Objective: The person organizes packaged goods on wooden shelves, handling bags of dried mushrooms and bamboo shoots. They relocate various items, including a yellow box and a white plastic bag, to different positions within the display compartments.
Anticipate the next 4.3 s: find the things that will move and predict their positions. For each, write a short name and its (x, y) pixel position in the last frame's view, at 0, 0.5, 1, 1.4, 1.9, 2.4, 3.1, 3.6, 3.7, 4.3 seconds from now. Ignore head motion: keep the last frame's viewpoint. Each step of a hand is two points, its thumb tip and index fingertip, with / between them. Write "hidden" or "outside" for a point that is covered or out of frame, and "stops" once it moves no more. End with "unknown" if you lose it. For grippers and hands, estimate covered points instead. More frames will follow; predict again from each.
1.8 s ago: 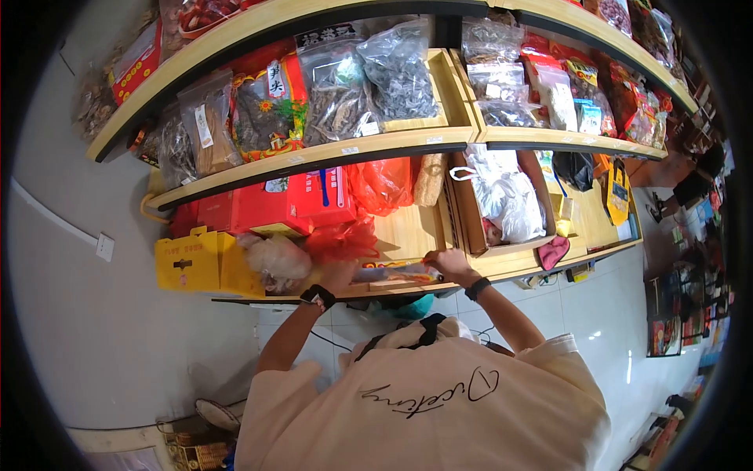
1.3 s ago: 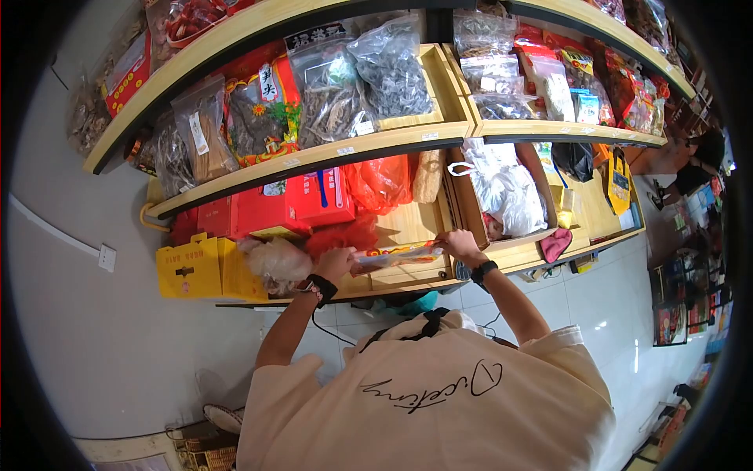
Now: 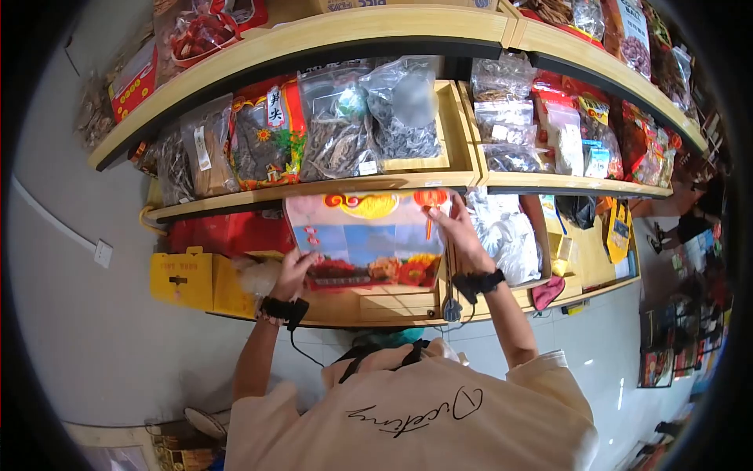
flat floral-print gift bag: (367, 239) (337, 187) (350, 251) (371, 288) (386, 286) (399, 287) stops
left hand: (313, 255)/(316, 249) (280, 201)/(284, 200) (304, 263)/(310, 261) (333, 293)/(335, 293) (355, 290)/(356, 291) (346, 310)/(344, 309) (394, 343)/(389, 340) (395, 332)/(392, 333) (398, 331)/(395, 331) (455, 239)/(456, 234)
right hand: (431, 211)/(435, 195) (397, 190)/(397, 183) (394, 259)/(396, 250) (409, 295)/(420, 290) (419, 368)/(426, 366) (432, 354)/(435, 354) (474, 312)/(473, 314) (486, 322)/(486, 323) (476, 324)/(476, 323) (520, 235)/(517, 229)

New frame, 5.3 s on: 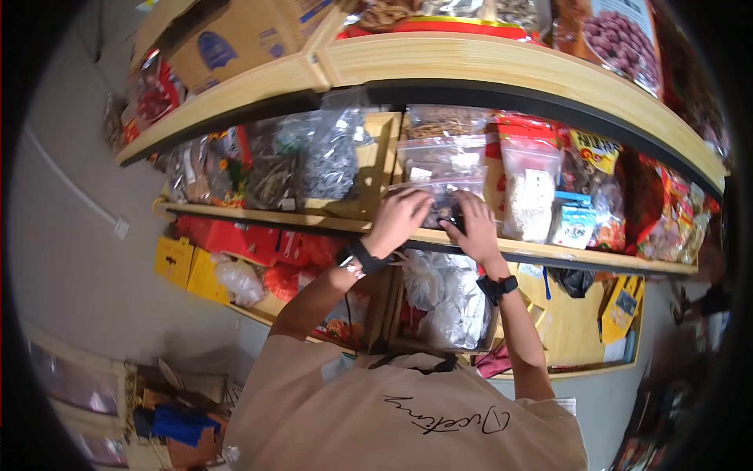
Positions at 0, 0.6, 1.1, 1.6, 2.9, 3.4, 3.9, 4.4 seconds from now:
labelled clear zip bag of reddish dried goods: (442, 161) (442, 161) (442, 161) (442, 161) (442, 161) (445, 172) (448, 178) (440, 171)
left hand: (432, 205)/(432, 192) (419, 216)/(417, 206) (435, 224)/(422, 195) (435, 224)/(424, 199) (434, 224)/(424, 199) (419, 182)/(413, 147) (422, 183)/(413, 164) (420, 149)/(407, 143)
right hand: (446, 223)/(461, 190) (443, 220)/(458, 200) (451, 210)/(462, 203) (453, 211)/(463, 203) (454, 211)/(465, 202) (454, 212)/(463, 202) (442, 225)/(463, 202) (446, 214)/(477, 181)

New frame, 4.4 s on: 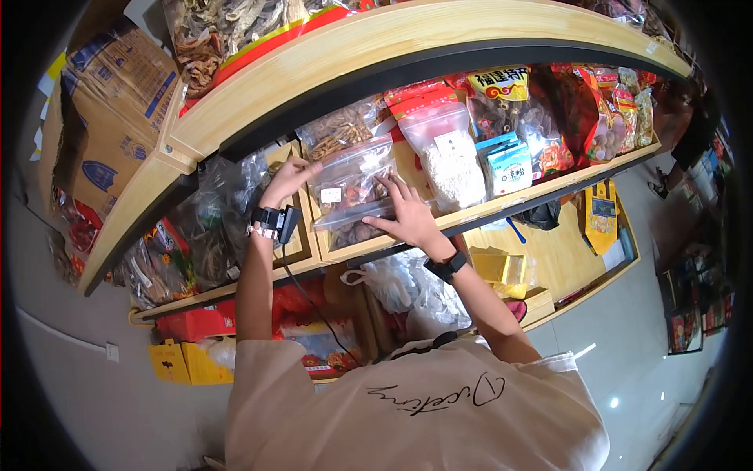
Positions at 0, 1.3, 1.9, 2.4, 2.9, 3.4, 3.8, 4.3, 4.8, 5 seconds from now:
left hand: (321, 169)/(309, 168) (327, 162)/(305, 138) (369, 241)/(349, 205) unknown
right hand: (369, 222)/(386, 175) (371, 233)/(374, 195) (373, 232)/(371, 196) (376, 210)/(378, 179) (374, 211)/(375, 180) (392, 289)/(378, 265) (341, 388)/(318, 374) (375, 386)/(367, 376) (415, 390)/(414, 379) (431, 388)/(432, 378)

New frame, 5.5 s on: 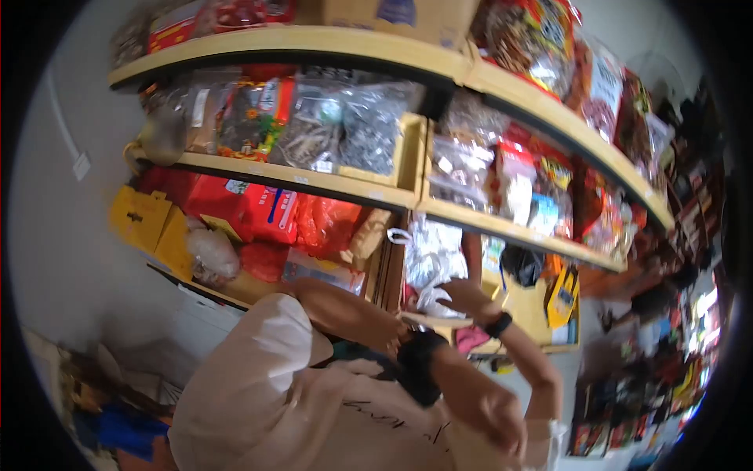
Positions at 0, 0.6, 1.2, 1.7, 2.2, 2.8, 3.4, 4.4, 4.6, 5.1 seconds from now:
left hand: (509, 438)/(513, 454) (515, 200)/(541, 202) (542, 206)/(553, 213) (529, 219)/(531, 198) (523, 204)/(511, 179) (523, 168)/(518, 165) (552, 223)/(549, 197) (567, 189)/(573, 208) (559, 196)/(566, 212) (470, 294)/(460, 288)
right hand: (440, 302)/(440, 290) (553, 240)/(526, 227) (563, 234)/(549, 227) (542, 228)/(547, 216) (542, 218)/(551, 204) (544, 220)/(551, 205) (558, 223)/(571, 212) (561, 231)/(572, 218) stops

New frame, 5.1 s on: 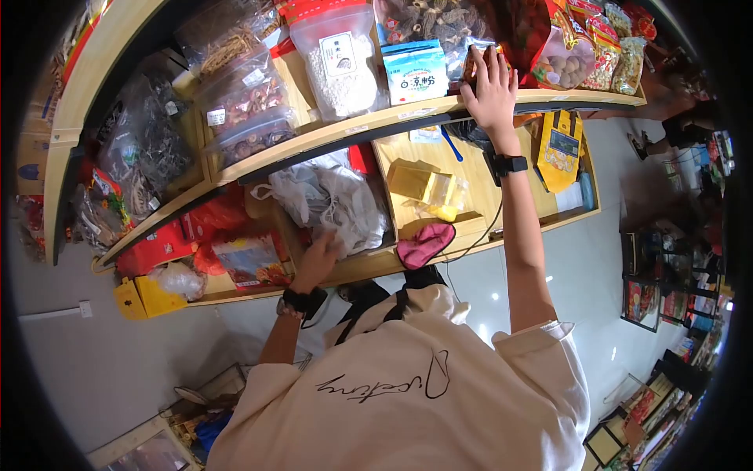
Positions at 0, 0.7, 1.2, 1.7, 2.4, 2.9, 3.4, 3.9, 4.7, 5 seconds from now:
yellow block-shaped packet: (418, 183) (412, 183) (412, 184) (384, 222) (178, 121) (175, 90) (179, 92) (187, 89) (183, 92) (189, 86)
left hand: (338, 245)/(334, 233) (320, 311)/(321, 313) (335, 274)/(334, 266) (371, 255)/(353, 216) (152, 143)/(164, 134) (183, 127)/(178, 114) (184, 116)/(184, 110) (176, 116)/(181, 114) (175, 127)/(174, 117) (189, 128)/(188, 113)
right hand: (465, 82)/(476, 48) (422, 205)/(428, 171) (413, 204)/(417, 173) (357, 266)/(387, 207) (165, 143)/(171, 111) (164, 98)/(173, 78) (169, 100)/(175, 83) (176, 94)/(183, 83) (171, 94)/(179, 75) (190, 81)/(192, 64)

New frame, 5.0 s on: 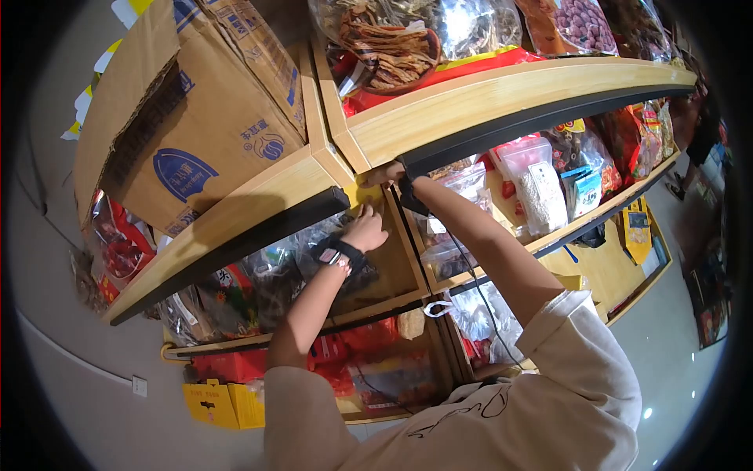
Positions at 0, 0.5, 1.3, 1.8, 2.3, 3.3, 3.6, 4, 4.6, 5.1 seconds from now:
yellow block-shaped packet: (365, 192) (362, 192) (365, 176) (369, 185) (359, 183) (357, 172) stops
yellow block-shaped packet: (572, 283) (572, 283) (566, 286) (583, 275) (545, 280) (360, 210) (362, 204) (362, 207) (366, 205) (378, 204)
left hand: (384, 233)/(375, 218) (386, 231)/(376, 212) (381, 219)/(385, 189) (381, 219)/(382, 193) (375, 226)/(375, 197) (384, 249)/(379, 224) (384, 259)/(386, 225) (375, 255)/(387, 231) (382, 259)/(382, 231) (385, 245)/(387, 218)
right hand: (363, 187)/(361, 170) (477, 308)/(455, 302) (571, 294)/(572, 301) (579, 287)/(588, 280) (560, 264)/(556, 240) (357, 191)/(367, 176) (381, 197)/(385, 181) (364, 186)/(377, 174) (403, 204)/(402, 186) (581, 320)/(582, 319)

